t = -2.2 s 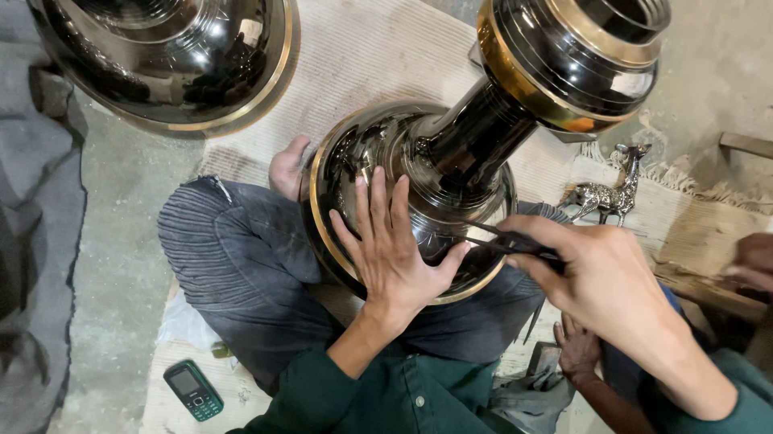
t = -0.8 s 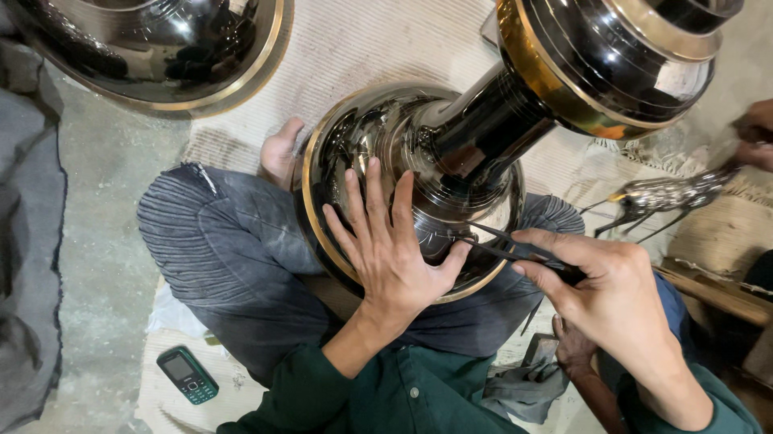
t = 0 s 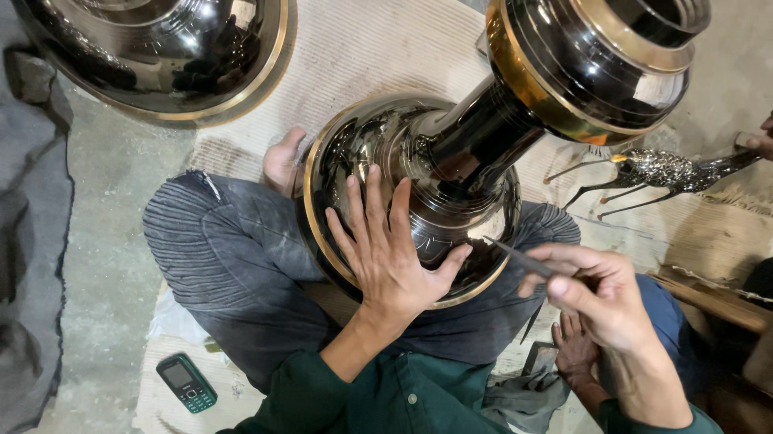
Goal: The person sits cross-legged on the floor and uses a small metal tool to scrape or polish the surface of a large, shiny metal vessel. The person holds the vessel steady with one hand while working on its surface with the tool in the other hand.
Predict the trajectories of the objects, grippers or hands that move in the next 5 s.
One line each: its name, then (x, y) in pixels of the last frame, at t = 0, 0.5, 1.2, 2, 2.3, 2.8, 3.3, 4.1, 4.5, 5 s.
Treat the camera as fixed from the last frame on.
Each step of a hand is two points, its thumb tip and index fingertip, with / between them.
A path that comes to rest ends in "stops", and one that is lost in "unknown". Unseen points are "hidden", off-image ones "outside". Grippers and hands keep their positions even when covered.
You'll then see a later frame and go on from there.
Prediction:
metal divider compass: (534, 265) (528, 261) (517, 255) (482, 234) (479, 238) (473, 244) (467, 250) (473, 245) (473, 254) hidden
left hand: (466, 245)/(397, 178) (465, 250)/(398, 177) (461, 246)/(397, 178) (455, 257)/(388, 179) (434, 269)/(370, 183) (425, 264)/(369, 184) (408, 262)/(371, 184) (402, 257)/(365, 177) (404, 262)/(369, 182) (411, 258)/(377, 176)
right hand: (556, 278)/(538, 255) (523, 281)/(527, 244) (513, 274)/(508, 241) (516, 259)/(484, 224) (490, 248)/(475, 236) (473, 253)/(469, 240) (495, 268)/(465, 230) (480, 263)/(497, 245) (484, 274)/(482, 242) (504, 229)/(515, 229)

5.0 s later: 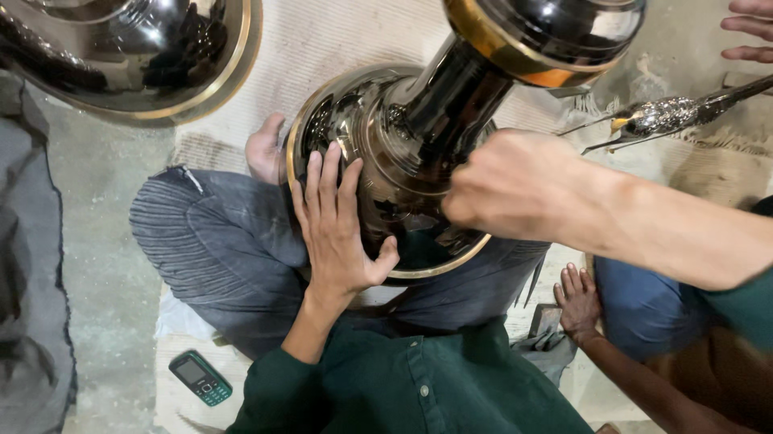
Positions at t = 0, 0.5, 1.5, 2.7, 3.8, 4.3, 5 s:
metal divider compass: hidden hidden (504, 220) (497, 228) (483, 220) (482, 218) (459, 209)
left hand: (396, 237)/(353, 157) (400, 238)/(352, 161) (527, 82)/(488, 5) (448, 226)/(377, 158) (444, 218)/(374, 159) (442, 217)/(374, 159) (442, 223)/(375, 160)
right hand: (485, 198)/(496, 197) (474, 206)/(493, 200) (493, 238)/(501, 223) (492, 243)/(496, 213) (487, 238)/(483, 209) (484, 236)/(480, 208) (503, 227)/(464, 190)

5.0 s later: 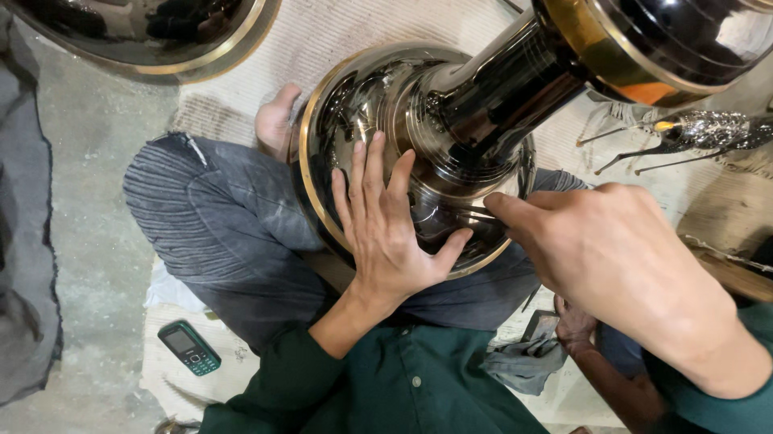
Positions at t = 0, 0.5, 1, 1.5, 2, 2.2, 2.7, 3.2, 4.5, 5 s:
large black metal vase with gold bands: (486, 111) (491, 108) (483, 112) (484, 114) (479, 113) (477, 110) (472, 102) (482, 112) (483, 108) (478, 104)
metal divider compass: (489, 217) (494, 221) (499, 226) (498, 228) (481, 226) (482, 227) (483, 229) (484, 230) (474, 224) (509, 232)
left hand: (466, 228)/(402, 150) (461, 235)/(394, 152) (466, 231)/(402, 149) (461, 223)/(403, 148) (458, 229)/(392, 149) (449, 240)/(379, 152) (441, 246)/(376, 152) (402, 245)/(379, 151) (401, 244)/(381, 150) (404, 239)/(382, 145)
right hand: (536, 245)/(498, 197) (511, 242)/(498, 217) (508, 246)/(490, 199) (510, 251)/(495, 204) (513, 251)/(478, 211) (520, 253)/(466, 207) (485, 238)/(481, 229) (510, 258)/(466, 220) (516, 239)/(494, 223) (494, 219)/(510, 207)

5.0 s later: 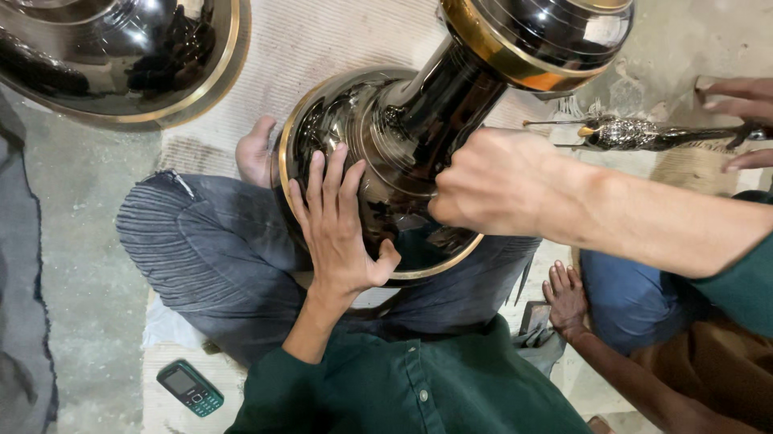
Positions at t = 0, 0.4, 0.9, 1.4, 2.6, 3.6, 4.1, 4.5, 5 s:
large black metal vase with gold bands: (435, 116) (434, 118) (444, 124) (447, 128) (437, 124) (433, 122) (447, 113) stops
metal divider compass: (482, 223) (506, 225) (535, 229) (512, 259) (481, 218) (456, 211) stops
left hand: (390, 242)/(359, 159) (392, 242)/(358, 159) (484, 143)/(426, 36) (498, 126)/(511, 22) (437, 218)/(369, 162) (434, 219)/(368, 160) (426, 232)/(365, 159) (411, 235)/(363, 160) (395, 239)/(359, 155)
right hand: (465, 211)/(477, 199) (462, 195)/(486, 190) (520, 249)/(525, 211) (517, 270)/(505, 254) (484, 234)/(481, 204) (473, 225)/(460, 199) (472, 221)/(451, 192) (468, 232)/(455, 213) (472, 231)/(462, 209)

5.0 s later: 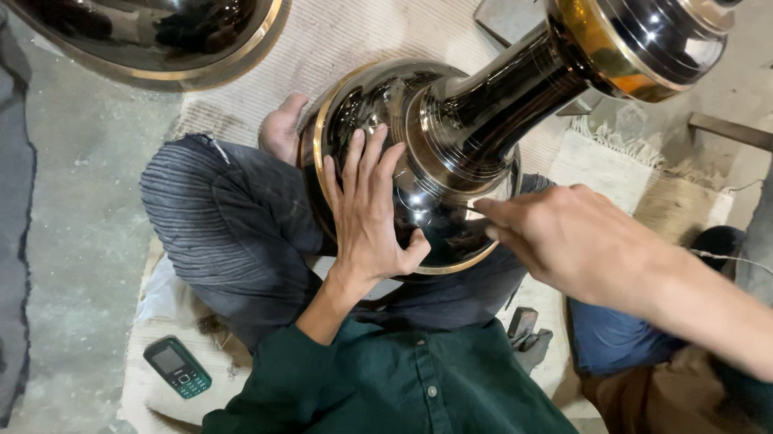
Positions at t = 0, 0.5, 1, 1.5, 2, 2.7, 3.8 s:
metal divider compass: (477, 211) (480, 211) (483, 210) (472, 209) hidden hidden (543, 228)
left hand: (415, 233)/(394, 144) (415, 237)/(399, 143) (413, 233)/(399, 141) (414, 232)/(401, 143) (413, 230)/(400, 141) (424, 218)/(407, 131) (525, 141)/(504, 34)
right hand: (499, 233)/(485, 210) (510, 237)/(469, 207) (513, 220)/(485, 206) (531, 217)/(523, 221) (508, 197)/(514, 191) (524, 209)/(533, 213) (551, 237)/(549, 219)

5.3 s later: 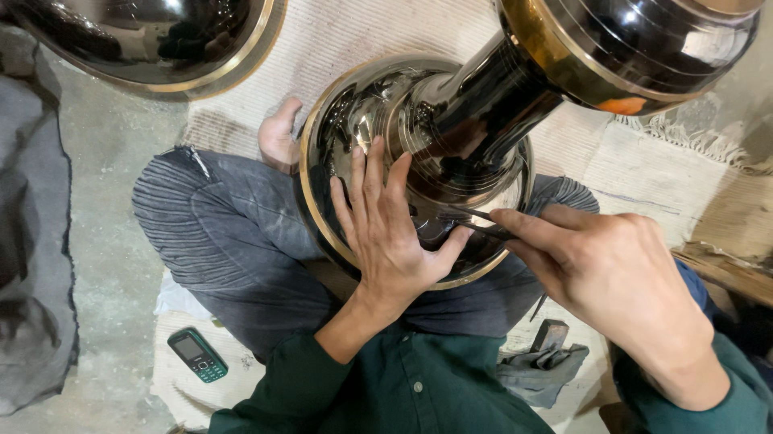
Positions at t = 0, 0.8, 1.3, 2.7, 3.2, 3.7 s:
large black metal vase with gold bands: (477, 123) (484, 113) (482, 113) (483, 109) (488, 102) (491, 110)
metal divider compass: (493, 224) (479, 226) (470, 228) (478, 224) (484, 212) hidden
left hand: (465, 224)/(400, 155) (458, 238)/(393, 156) (445, 242)/(394, 157) (431, 245)/(400, 155) stops
right hand: (511, 251)/(499, 212) (494, 229)/(490, 219) (531, 237)/(470, 189) (482, 250)/(506, 243) (561, 213)/(530, 216) (517, 209)/(537, 204)

